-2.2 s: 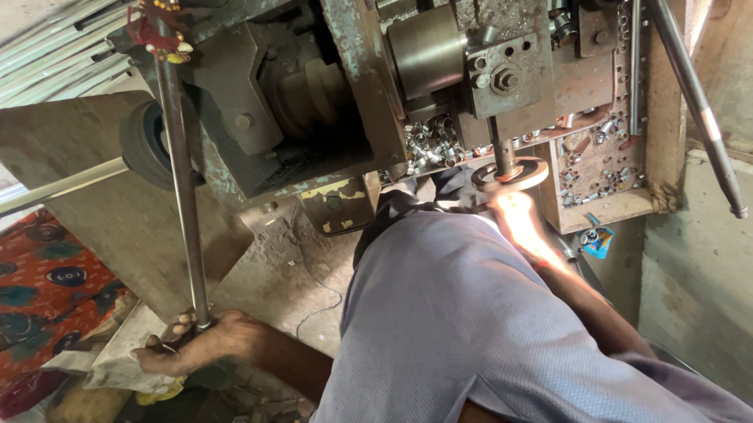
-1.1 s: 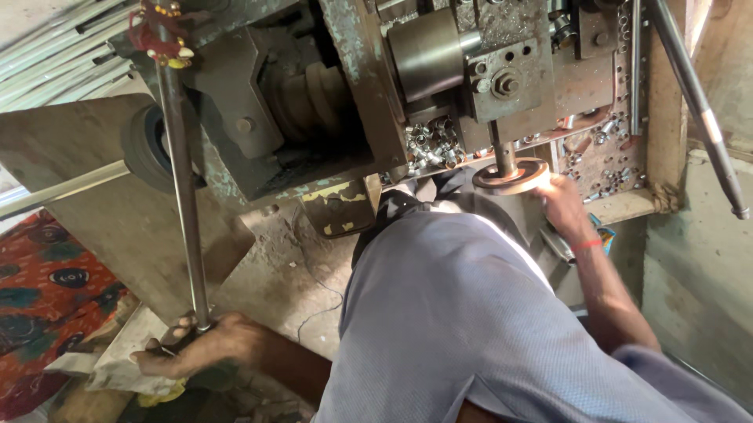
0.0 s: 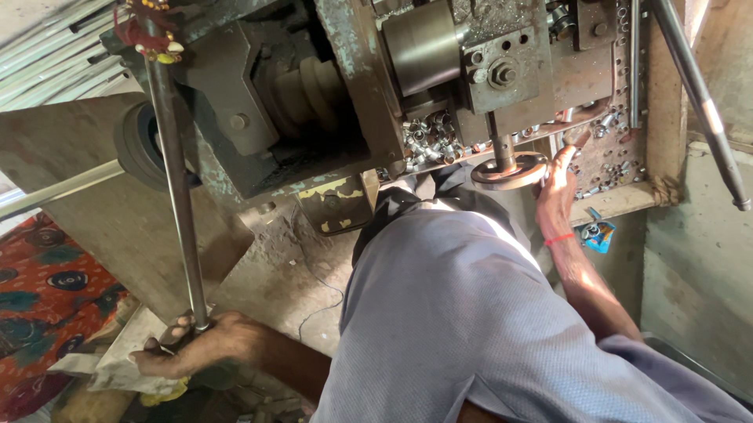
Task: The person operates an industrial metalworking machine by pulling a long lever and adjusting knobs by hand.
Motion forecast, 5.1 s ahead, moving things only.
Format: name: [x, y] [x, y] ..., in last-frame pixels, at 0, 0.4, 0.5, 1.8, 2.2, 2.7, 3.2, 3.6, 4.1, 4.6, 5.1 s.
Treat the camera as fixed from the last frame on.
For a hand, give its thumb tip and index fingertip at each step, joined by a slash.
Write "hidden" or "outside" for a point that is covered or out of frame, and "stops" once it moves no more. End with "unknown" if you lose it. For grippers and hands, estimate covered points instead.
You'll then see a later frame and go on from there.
left hand: [137, 356]/[150, 337] [139, 360]/[147, 340] [137, 359]/[149, 339] [134, 356]/[153, 340] [133, 357]/[155, 340] [140, 359]/[150, 343] [155, 361]/[162, 343] [134, 358]/[148, 341] stops
right hand: [577, 139]/[538, 172] [504, 175]/[500, 175] [518, 173]/[513, 174] [571, 145]/[535, 174] [575, 135]/[538, 165] [486, 173]/[490, 172] [487, 174]/[473, 168] [510, 172]/[495, 170] [571, 149]/[534, 177] [567, 148]/[536, 182] [511, 182]/[501, 189]

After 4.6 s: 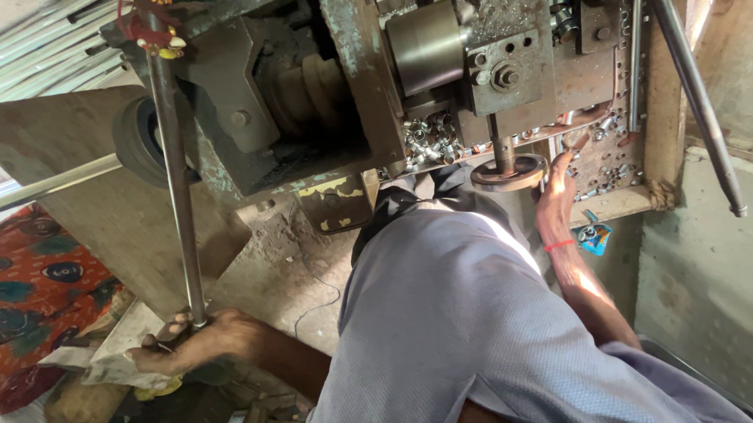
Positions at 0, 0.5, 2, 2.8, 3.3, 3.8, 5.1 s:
left hand: [133, 354]/[148, 336] [135, 352]/[143, 334] [131, 354]/[144, 334] [137, 353]/[136, 336] [135, 358]/[133, 345] [131, 351]/[143, 335] [132, 352]/[144, 334]
right hand: [569, 147]/[536, 181] [512, 181]/[501, 188] [569, 141]/[536, 173] [502, 184]/[489, 176] [472, 197]/[467, 192] [490, 176]/[481, 191] [506, 182]/[494, 178]

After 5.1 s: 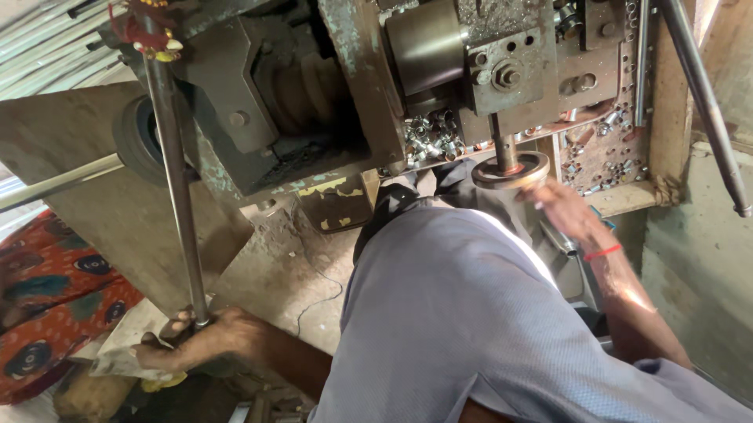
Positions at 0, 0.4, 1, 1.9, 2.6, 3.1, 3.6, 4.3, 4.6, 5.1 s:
long steel lever: [177, 174] [182, 174] [193, 177] [177, 173] stops
left hand: [135, 350]/[147, 332] [148, 356]/[161, 337] [208, 320]/[176, 342] [137, 347]/[150, 334] [136, 351]/[145, 331] [138, 349]/[144, 332] [145, 354]/[151, 336] [138, 346]/[150, 336] [136, 349]/[149, 334] [136, 351]/[143, 334]
right hand: [507, 181]/[495, 176] [491, 165]/[489, 161] [473, 188]/[460, 179] [555, 156]/[521, 164] [578, 142]/[541, 173] [513, 170]/[511, 177] [481, 177]/[468, 166] [551, 151]/[521, 175] [575, 132]/[540, 165] [507, 167]/[504, 201]

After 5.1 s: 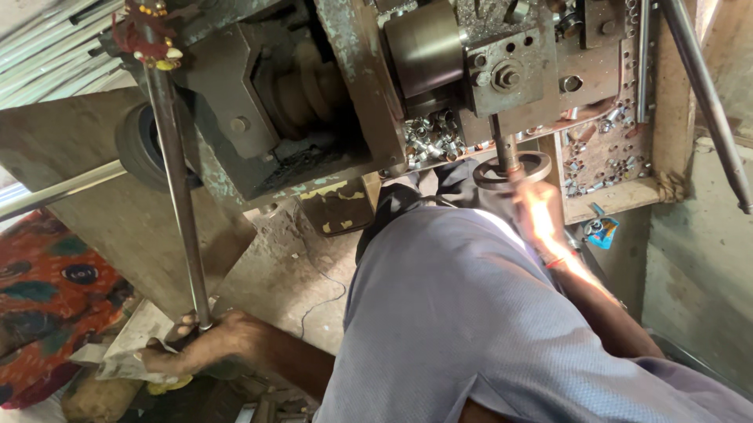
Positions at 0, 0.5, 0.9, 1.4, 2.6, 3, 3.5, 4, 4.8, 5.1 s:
left hand: [143, 355]/[150, 338] [148, 353]/[152, 335] [148, 358]/[148, 341] [140, 354]/[150, 339] [145, 353]/[149, 335] [165, 359]/[163, 338] [169, 350]/[134, 356] [143, 355]/[152, 337] [147, 359]/[157, 340] [150, 355]/[155, 335]
right hand: [509, 167]/[506, 201] [487, 195]/[474, 194] [477, 185]/[468, 179] [493, 178]/[483, 184] [519, 168]/[520, 172] [490, 176]/[475, 166] [509, 171]/[504, 173] [576, 141]/[536, 165] [493, 166]/[489, 177] [487, 199]/[476, 192]

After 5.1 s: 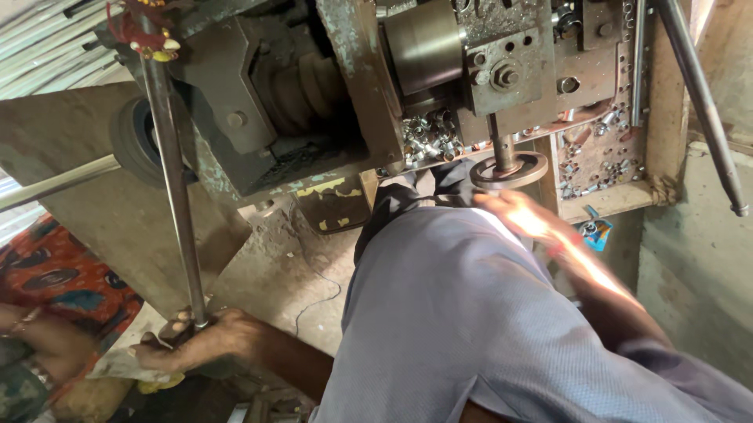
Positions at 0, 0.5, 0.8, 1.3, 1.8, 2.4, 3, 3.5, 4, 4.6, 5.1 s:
right hand: [484, 196]/[473, 190] [480, 187]/[473, 188] [479, 183]/[476, 181] [572, 135]/[536, 170] [552, 158]/[530, 179] [488, 193]/[479, 191] [507, 176]/[494, 177] [564, 149]/[532, 176] [581, 138]/[539, 167] [504, 188]/[486, 186] [462, 190]/[471, 191]

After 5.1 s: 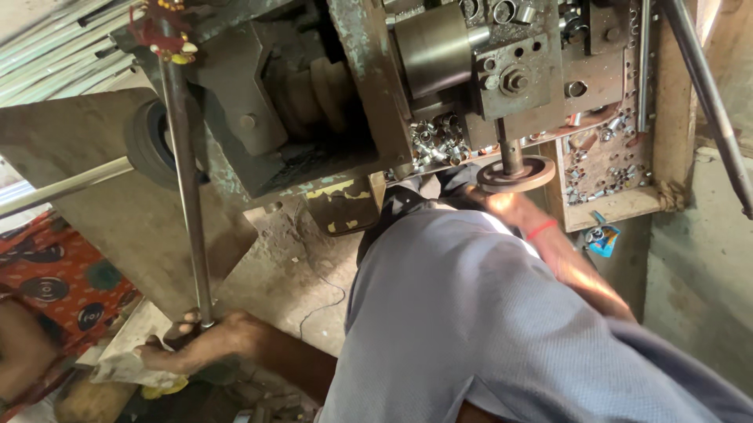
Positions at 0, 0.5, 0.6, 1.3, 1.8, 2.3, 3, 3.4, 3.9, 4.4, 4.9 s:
left hand: [147, 350]/[144, 343] [148, 348]/[149, 332] [149, 350]/[148, 334] [146, 354]/[149, 333] [144, 351]/[152, 334] [148, 358]/[148, 337] [148, 352]/[157, 335] [151, 353]/[153, 334] [149, 351]/[160, 337] [195, 325]/[161, 343] [149, 353]/[145, 335]
right hand: [471, 191]/[481, 192] [497, 185]/[490, 180] [554, 158]/[524, 169] [563, 155]/[534, 190] [512, 190]/[499, 186] [479, 192]/[474, 184] [575, 148]/[535, 163] [586, 138]/[545, 154] [511, 170]/[507, 174] [493, 174]/[480, 176] [504, 183]/[497, 175]

